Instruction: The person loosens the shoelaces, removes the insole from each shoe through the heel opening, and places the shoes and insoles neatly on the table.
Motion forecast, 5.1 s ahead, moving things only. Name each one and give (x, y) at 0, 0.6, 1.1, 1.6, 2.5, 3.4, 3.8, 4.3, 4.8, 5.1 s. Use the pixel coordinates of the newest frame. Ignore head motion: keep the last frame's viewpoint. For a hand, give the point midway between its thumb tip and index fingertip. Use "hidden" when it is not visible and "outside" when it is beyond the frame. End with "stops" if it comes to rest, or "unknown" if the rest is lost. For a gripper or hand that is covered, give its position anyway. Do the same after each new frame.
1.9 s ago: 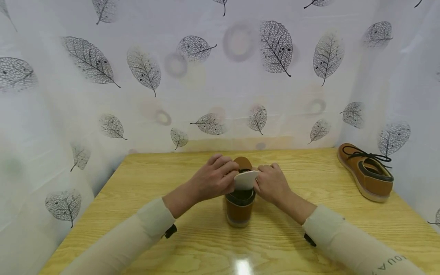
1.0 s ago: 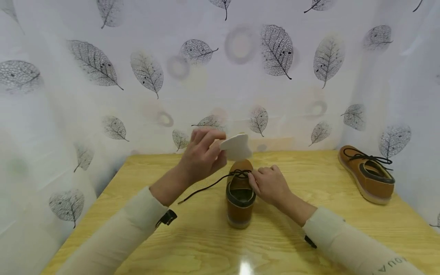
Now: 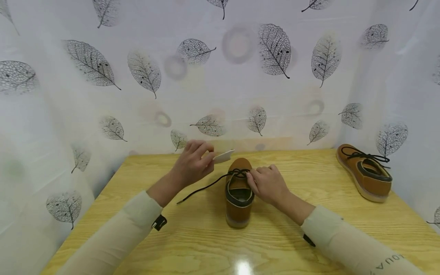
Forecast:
tan insole: (221, 157) (212, 173) (205, 178) (205, 177) (203, 175) (195, 174) (193, 175) (190, 174) (183, 175) (180, 175)
brown leather shoe with black laces: (239, 194) (239, 194) (239, 194) (238, 194) (238, 194) (239, 194) (239, 195) (241, 194) (245, 193) (248, 192)
left hand: (213, 158) (204, 175) (197, 183) (202, 185) (207, 181) (199, 180) (197, 181) (194, 181) (186, 181) (184, 181)
right hand: (251, 179) (251, 179) (251, 180) (251, 180) (251, 180) (252, 180) (254, 180) (259, 180) (264, 179) (269, 179)

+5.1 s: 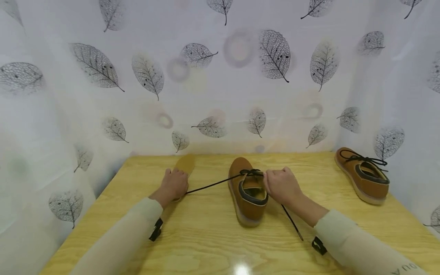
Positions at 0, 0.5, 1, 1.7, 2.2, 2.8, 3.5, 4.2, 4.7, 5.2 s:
tan insole: (181, 176) (177, 176) (172, 177) (164, 178) (158, 178) (145, 179) (134, 180) (128, 176) stops
brown leather shoe with black laces: (248, 192) (254, 189) (265, 186) (273, 184) (278, 183) (288, 182) (300, 179) (333, 178) stops
left hand: (184, 182) (180, 183) (176, 183) (168, 183) (163, 184) (150, 186) (140, 187) (133, 182) (128, 188) (126, 190)
right hand: (268, 180) (276, 180) (288, 179) (296, 178) (303, 178) (314, 176) (329, 175) (356, 168) (369, 176) unknown

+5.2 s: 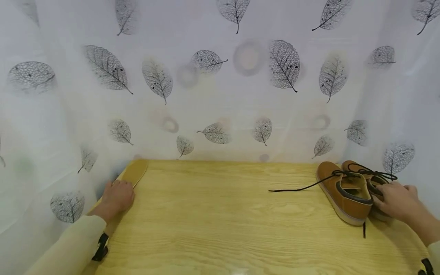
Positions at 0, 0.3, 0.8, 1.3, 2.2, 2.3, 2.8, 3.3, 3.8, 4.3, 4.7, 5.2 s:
brown leather shoe with black laces: (374, 184) (375, 183) (386, 158) (352, 151) (298, 175) (293, 177) (277, 185) (264, 191) (257, 197) stops
left hand: (128, 192) (129, 191) (130, 191) (130, 190) (129, 191) (129, 190) (128, 190) (129, 190) (126, 193) (138, 187) (148, 185) (168, 185)

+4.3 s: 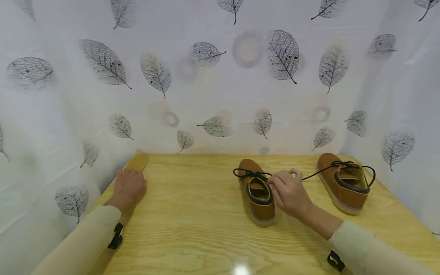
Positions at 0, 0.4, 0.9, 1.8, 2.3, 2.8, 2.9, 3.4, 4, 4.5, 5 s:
left hand: (139, 182) (149, 180) (169, 180) (204, 178) (221, 183) (231, 182) (233, 182) (235, 178) (230, 179) (228, 180) (225, 180)
right hand: (270, 183) (277, 180) (282, 179) (276, 183) (271, 183) (271, 182) (269, 182) (264, 184) (265, 184) (271, 186) (273, 186)

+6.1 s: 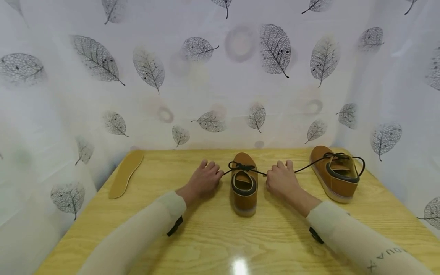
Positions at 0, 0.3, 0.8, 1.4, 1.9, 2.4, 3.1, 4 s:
left hand: (219, 175) (219, 177) (219, 177) (227, 173) (231, 169) (229, 171) (221, 173) (212, 174)
right hand: (273, 180) (276, 181) (280, 182) (258, 174) (255, 172) (259, 172) (269, 173) (271, 174)

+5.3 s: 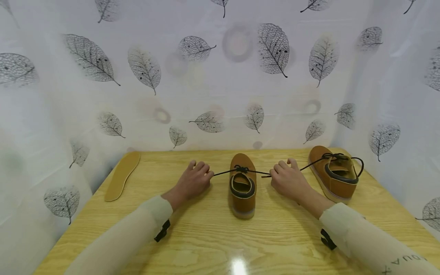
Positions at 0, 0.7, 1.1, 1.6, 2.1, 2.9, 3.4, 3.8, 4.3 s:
left hand: (208, 176) (206, 177) (194, 177) (192, 176) (193, 177) (204, 177) (222, 177) (231, 177) (235, 170)
right hand: (276, 176) (277, 175) (288, 176) (288, 180) (290, 176) (271, 177) (257, 177) (250, 180) (248, 175)

